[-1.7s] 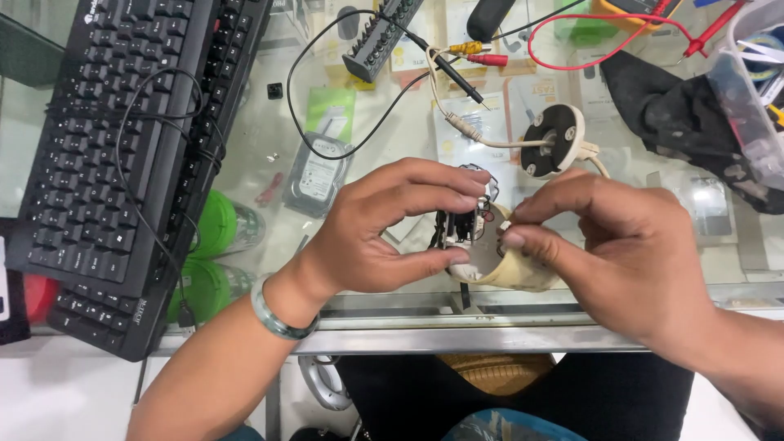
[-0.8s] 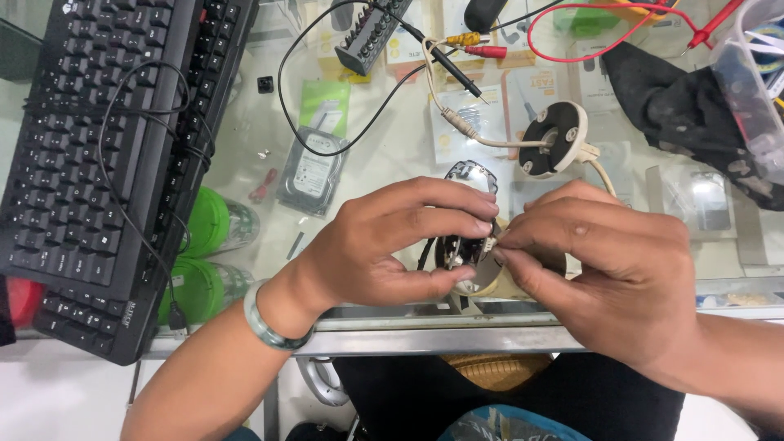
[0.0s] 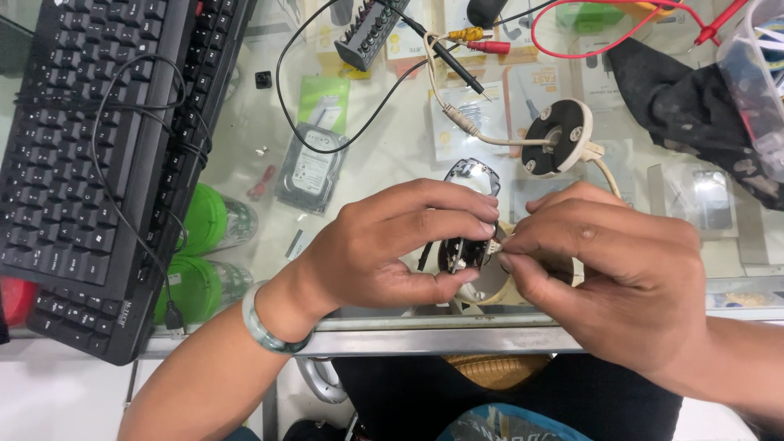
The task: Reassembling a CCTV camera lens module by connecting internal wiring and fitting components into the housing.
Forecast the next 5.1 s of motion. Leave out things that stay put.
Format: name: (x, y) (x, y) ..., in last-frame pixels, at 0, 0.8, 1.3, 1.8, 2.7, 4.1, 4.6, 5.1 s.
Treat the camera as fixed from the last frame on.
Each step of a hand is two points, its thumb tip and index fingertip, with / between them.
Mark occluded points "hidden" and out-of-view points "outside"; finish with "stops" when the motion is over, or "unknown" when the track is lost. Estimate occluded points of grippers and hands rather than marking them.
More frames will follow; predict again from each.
camera lens module with round LED board: (464, 254) (464, 256) (465, 257) (449, 243) (446, 254) (482, 287) (477, 275) (454, 259)
cream cylindrical camera housing: (512, 272) (512, 275) (512, 273) (501, 269) (531, 256) (504, 234) (504, 261) (502, 255)
left hand: (476, 272)/(486, 233) (483, 266)/(486, 240) (485, 268)/(487, 238) (459, 261)/(479, 220) (461, 289)/(484, 229) (485, 320)/(484, 278) (477, 314)/(489, 255) (466, 296)/(487, 242)
right hand: (498, 254)/(510, 259) (496, 263)/(500, 254) (491, 270)/(496, 253) (499, 196)/(498, 156) (550, 308)/(516, 208) (515, 293)/(509, 227) (520, 327)/(507, 275) (577, 141)/(581, 133)

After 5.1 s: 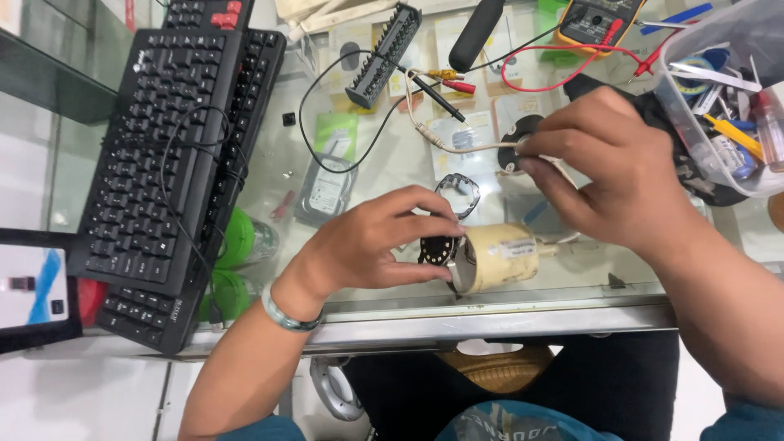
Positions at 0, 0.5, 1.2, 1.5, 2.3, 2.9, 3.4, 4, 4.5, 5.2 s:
camera lens module with round LED board: (436, 247) (425, 245) (402, 267) (402, 267) (425, 251) (429, 242) (494, 230) (480, 238) (479, 241) (474, 259)
cream cylindrical camera housing: (496, 257) (496, 257) (496, 257) (496, 257) (496, 257) (496, 257) (518, 257) (511, 263) (510, 263) (517, 265)
black plastic ring bracket with prongs: (457, 196) (466, 163) (417, 198) (411, 204) (376, 192) (379, 195) (429, 223) (446, 243) (427, 248) (426, 270)
left hand: (450, 278)/(460, 233) (444, 282)/(455, 223) (407, 265)/(413, 149) (422, 254)/(420, 169) (395, 228)/(377, 168) (395, 232)/(381, 170) (431, 261)/(434, 195) (449, 284)/(456, 218) (435, 268)/(451, 223) (475, 292)/(477, 227)
right hand: (523, 156)/(524, 150) (498, 168)/(483, 172) (454, 206)/(430, 208) (421, 237)/(415, 232) (439, 275)/(431, 227) (441, 261)/(432, 227) (506, 251)/(516, 214) (485, 257)/(495, 221) (488, 256)/(495, 220) (492, 271)/(491, 229)

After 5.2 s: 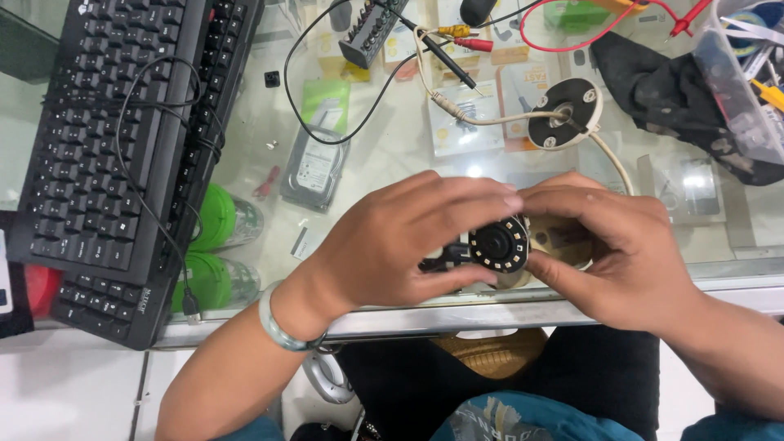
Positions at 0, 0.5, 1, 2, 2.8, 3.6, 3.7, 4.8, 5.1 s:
camera lens module with round LED board: (500, 243) (501, 251) (501, 248) (497, 245) (509, 227) (599, 156) (602, 137) (647, 76) (640, 76)
cream cylindrical camera housing: (541, 249) (536, 246) (535, 247) (534, 248) (532, 252) (574, 270) (577, 262) (656, 200) (651, 200)
black plastic ring bracket with prongs: (446, 256) (448, 265) (449, 259) (445, 252) (406, 182) (469, 197) (466, 155) (524, 104) (545, 117)
left hand: (501, 282)/(512, 204) (505, 277)/(512, 227) (505, 280)/(503, 224) (496, 271)/(505, 217) (375, 150)/(440, 162) (413, 121)/(489, 155) (415, 85)/(491, 116) (487, 124)/(506, 60) (557, 155)/(541, 61)
right hand: (520, 256)/(519, 207) (518, 262)/(515, 213) (518, 263)/(517, 210) (510, 260)/(517, 214) (531, 250)/(534, 203) (588, 200)/(588, 121) (595, 185)/(590, 104) (637, 126)/(622, 42) (630, 126)/(629, 36)

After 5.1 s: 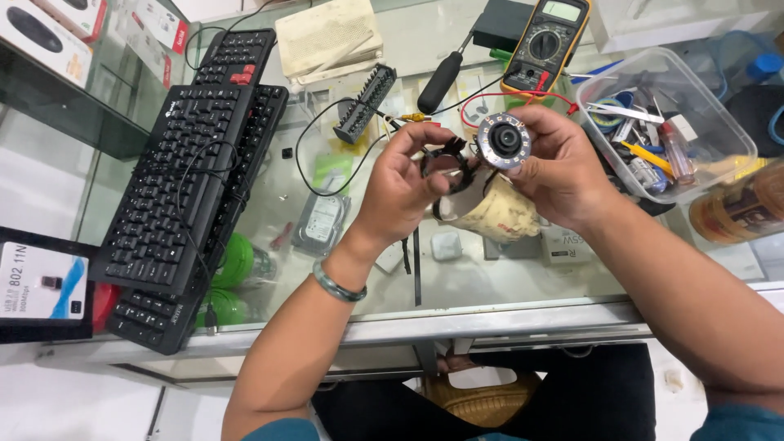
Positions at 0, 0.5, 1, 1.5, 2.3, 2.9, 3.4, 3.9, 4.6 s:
camera lens module with round LED board: (503, 141) (484, 151) (453, 173) (464, 162) (485, 145) (486, 149) (492, 148) (496, 135) (445, 181)
cream cylindrical camera housing: (490, 208) (483, 216) (467, 227) (472, 222) (476, 214) (470, 210) (471, 207) (477, 198) (479, 220)
black plastic ring bracket with prongs: (445, 167) (417, 136) (424, 139) (408, 127) (433, 141) (441, 146) (438, 150) (422, 145) (413, 201)
left hand: (442, 187)/(447, 135) (370, 143)/(410, 128) (374, 126)/(428, 131) (365, 112)/(401, 114) (412, 134)/(428, 124) (431, 149)/(429, 122) (458, 192)/(433, 123) (438, 146)/(427, 108) (450, 225)/(446, 139)
right hand: (502, 171)/(498, 119) (490, 175)/(484, 133) (462, 203)/(460, 160) (476, 187)/(478, 144) (491, 175)/(493, 129) (490, 177)/(490, 131) (493, 173)/(494, 126) (498, 158)/(499, 113) (454, 190)/(471, 172)

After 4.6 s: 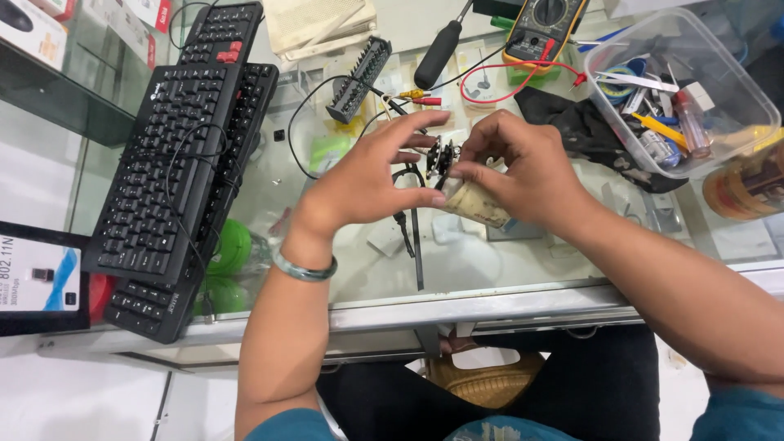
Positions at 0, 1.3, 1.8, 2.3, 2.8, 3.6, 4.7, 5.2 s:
camera lens module with round LED board: (442, 159) (437, 165) (438, 161) (440, 166) (439, 169) (439, 171) (389, 140) (440, 176)
cream cylindrical camera housing: (478, 200) (469, 203) (470, 203) (470, 198) (471, 198) (464, 204) stops
left hand: (447, 206)/(442, 114) (449, 173)/(453, 159) (452, 165)/(453, 150) (456, 170)/(454, 156) (456, 171)/(452, 158) (458, 174)/(453, 159) (377, 152)/(392, 113) (459, 214)/(455, 158)
right hand: (451, 169)/(470, 149) (460, 170)/(461, 174) (464, 159)/(466, 164) (467, 164)/(465, 170) (465, 167)/(461, 167) (466, 171)/(467, 176) (458, 193)/(440, 191) (470, 180)/(462, 127)

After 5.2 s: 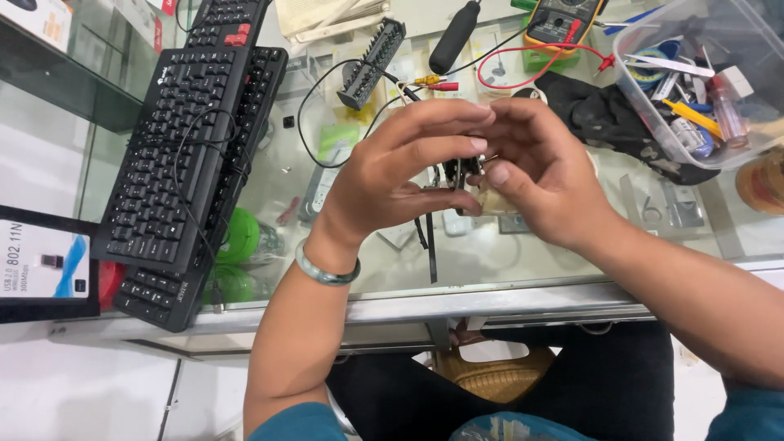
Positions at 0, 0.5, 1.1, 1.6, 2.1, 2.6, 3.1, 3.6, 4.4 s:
camera lens module with round LED board: (463, 165) (468, 169) (477, 157) (491, 153) (496, 166) (480, 167) (469, 150) (372, 82) (393, 123)
black plastic ring bracket with prongs: (424, 178) (424, 178) (424, 178) (424, 178) (424, 178) (424, 178) (424, 178) (424, 178) (492, 140)
left hand: (483, 205)/(482, 145) (486, 199)/(485, 149) (487, 196)/(479, 139) (489, 186)/(487, 160) (495, 191)/(489, 173) (497, 199)/(497, 128) (467, 157)/(488, 106) (397, 98)/(344, 12) (381, 163)/(416, 81)
right hand: (496, 169)/(486, 114) (488, 173)/(482, 125) (499, 166)/(490, 123) (513, 165)/(503, 132) (514, 172)/(504, 141) (512, 166)/(498, 131) (496, 149)/(495, 116) (446, 181)/(450, 176) (506, 168)/(479, 111)

